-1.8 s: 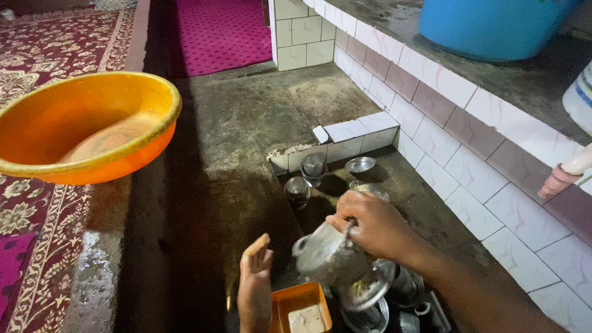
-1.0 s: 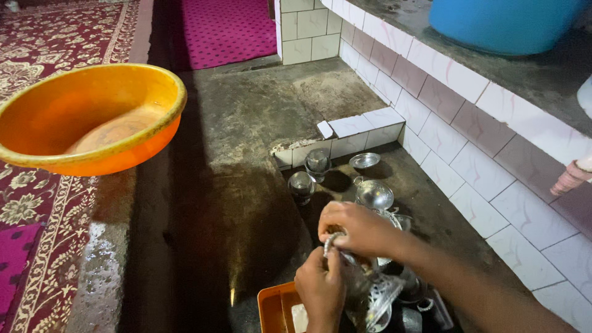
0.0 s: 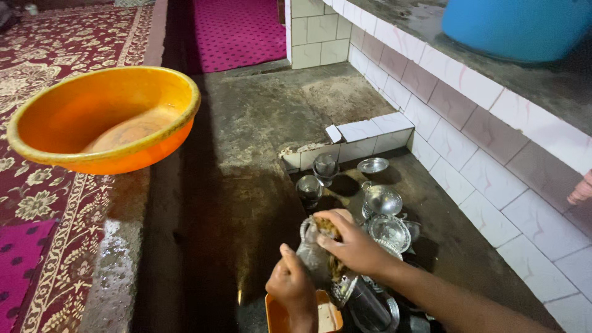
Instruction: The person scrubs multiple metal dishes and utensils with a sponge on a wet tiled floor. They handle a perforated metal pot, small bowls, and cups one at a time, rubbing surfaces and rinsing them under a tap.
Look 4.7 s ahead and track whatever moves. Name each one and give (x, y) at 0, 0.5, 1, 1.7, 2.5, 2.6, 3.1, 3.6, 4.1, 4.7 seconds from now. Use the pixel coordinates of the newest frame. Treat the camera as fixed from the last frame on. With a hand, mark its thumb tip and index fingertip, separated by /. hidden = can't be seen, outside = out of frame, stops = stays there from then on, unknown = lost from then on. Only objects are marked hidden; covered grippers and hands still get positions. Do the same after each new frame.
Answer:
two-handled metal pot with perforated base: (320, 261) (338, 261) (329, 259) (324, 261) (302, 270) (316, 257) (323, 261) (336, 280) (346, 260) (311, 249)
brown scrubbing sponge: (326, 228) (360, 237) (334, 205) hidden hidden hidden (353, 244) (342, 230) (339, 201) (332, 217)
left hand: (284, 250)/(302, 272) (285, 249)/(299, 280) (284, 239)/(295, 264) (279, 246)/(298, 273) (267, 255)/(289, 271) (275, 254)/(293, 265) (259, 256)/(280, 268) (264, 253)/(287, 259) (348, 253)/(329, 241) (295, 245)/(302, 243)
right hand: (317, 243)/(313, 224) (346, 218)/(336, 216) (337, 226)/(342, 203) (330, 223)/(316, 206) (320, 294)/(309, 235) (334, 284)/(336, 217) (340, 276)/(342, 228) (363, 221)/(352, 239) (329, 214)/(337, 216) (319, 259)/(320, 213)

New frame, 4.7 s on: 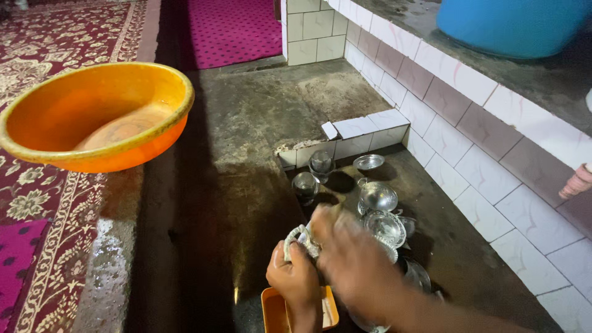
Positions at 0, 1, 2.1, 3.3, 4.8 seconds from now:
two-handled metal pot with perforated base: (310, 246) (312, 258) (319, 255) (336, 259) (330, 263)
brown scrubbing sponge: (331, 215) hidden (327, 223) (336, 221) (363, 231)
left hand: (294, 243)/(301, 240) (282, 249)/(301, 262) (308, 255)/(324, 262) (299, 260)/(314, 271) (280, 251)/(294, 247)
right hand: (317, 256)/(319, 210) (324, 241)/(318, 218) (328, 234)/(339, 222) (344, 220)/(335, 205) (351, 218)/(351, 208)

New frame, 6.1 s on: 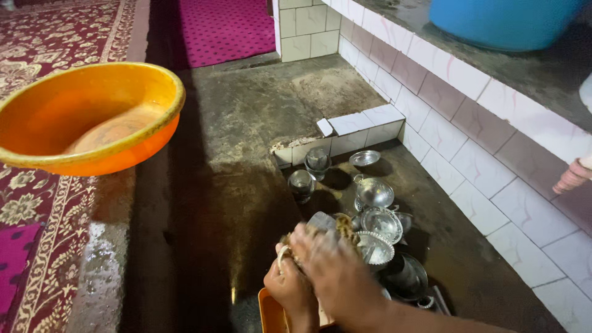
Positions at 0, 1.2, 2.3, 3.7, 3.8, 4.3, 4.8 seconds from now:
two-handled metal pot with perforated base: (316, 240) (337, 250) (337, 260) (303, 247) (306, 245) (314, 248) (330, 247)
brown scrubbing sponge: (342, 228) (330, 196) (322, 214) (308, 228) (317, 249) (318, 239) hidden
left hand: (286, 253)/(303, 257) (310, 254)/(319, 274) (286, 260)/(305, 275) (279, 261)/(299, 241) (285, 262)/(292, 245) (288, 265)/(313, 247) (310, 258)/(321, 243)
right hand: (318, 269)/(303, 236) (351, 197)/(341, 197) (347, 195)/(333, 207) (320, 269)/(314, 246) (320, 281)/(315, 266) (328, 281)/(332, 278) (336, 269)/(323, 270)

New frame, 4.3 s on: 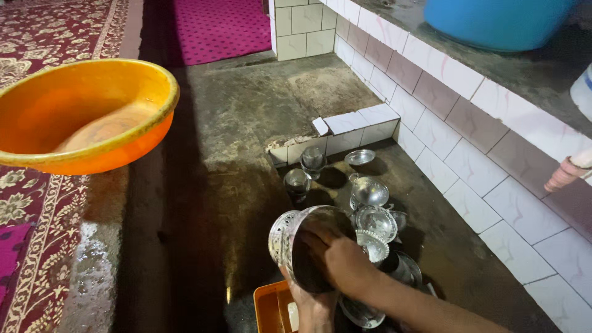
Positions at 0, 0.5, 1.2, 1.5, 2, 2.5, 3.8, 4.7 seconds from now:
two-handled metal pot with perforated base: (309, 245) (324, 244) (393, 206) (386, 214) stops
engraved metal cup: (296, 181) (296, 181) (296, 181) (296, 181) (296, 181) (299, 178) (319, 216) (312, 219)
small round steel cup: (297, 194) (297, 194) (297, 194) (297, 194) (297, 194) (299, 189) (319, 230) (329, 225)
left hand: (283, 262)/(308, 244) (305, 255)/(316, 240) (329, 233)/(341, 220) (324, 228)/(336, 211) (299, 237)/(310, 228) (290, 218)/(302, 212) (316, 254)/(323, 249) (295, 233)/(317, 228)
right hand: (323, 277)/(327, 274) (331, 265)/(317, 266) (385, 216)/(384, 210) (376, 233)/(377, 229) (320, 200)/(316, 189) (307, 204)/(305, 200) (331, 229)/(329, 228) (326, 240)/(327, 237)

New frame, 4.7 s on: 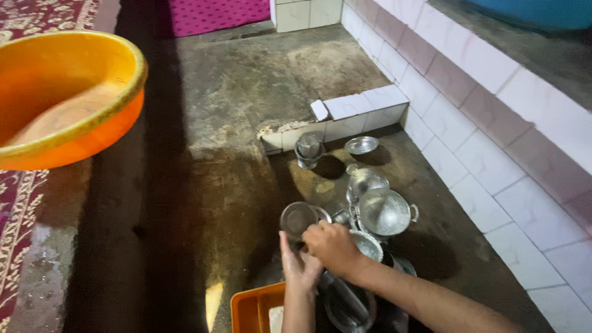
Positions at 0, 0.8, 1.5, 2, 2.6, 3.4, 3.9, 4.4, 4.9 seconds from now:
brown scrubbing sponge: hidden (333, 289) (346, 290) (356, 291) (361, 315) (402, 304) (365, 252) (364, 302) (357, 309)
engraved metal cup: (300, 221) (337, 270) (338, 283) (342, 280) (353, 292) outside (368, 314) (356, 307) (351, 311)
left hand: (282, 235)/(306, 229) (308, 244)/(315, 241) (309, 245)/(310, 237) (305, 242)/(304, 227) (317, 246)/(316, 237) (330, 259)/(369, 257) (323, 249)/(331, 280) (320, 249)/(327, 284) (324, 251)/(329, 275)
right hand: (313, 247)/(314, 244) (333, 311)/(341, 292) (340, 304)/(340, 296) (349, 298)/(356, 300) (353, 311)/(354, 305) outside/(363, 297) (358, 274)/(355, 243) (365, 327)/(342, 258) (354, 314)/(338, 245)

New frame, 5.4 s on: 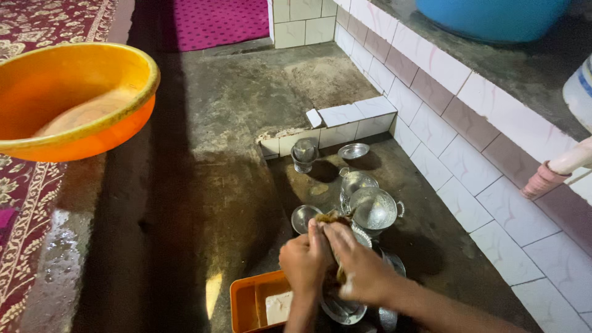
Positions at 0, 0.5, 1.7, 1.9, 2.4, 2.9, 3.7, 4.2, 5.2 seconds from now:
brown scrubbing sponge: (330, 221) (333, 268) (341, 245) (342, 242) (348, 243) (350, 246) (353, 245) (330, 256) (353, 240)
engraved metal cup: (331, 259) (327, 255) (335, 262) (337, 263) (333, 260) (340, 258) (342, 264) (328, 264) (346, 262)
left hand: (314, 226)/(320, 247) (302, 222)/(310, 254) (298, 233)/(304, 260) (307, 235)/(311, 265) (291, 230)/(301, 257) (307, 230)/(315, 259) (308, 237)/(309, 263) (302, 240)/(309, 258) (309, 233)/(318, 262)
right hand: (343, 281)/(324, 215) (333, 292)/(319, 226) (310, 277)/(306, 256) (327, 225)/(319, 227) (341, 229)/(332, 228) (332, 215)/(319, 218) (341, 225)/(327, 227) (331, 236)/(323, 226) (340, 225)/(327, 224)

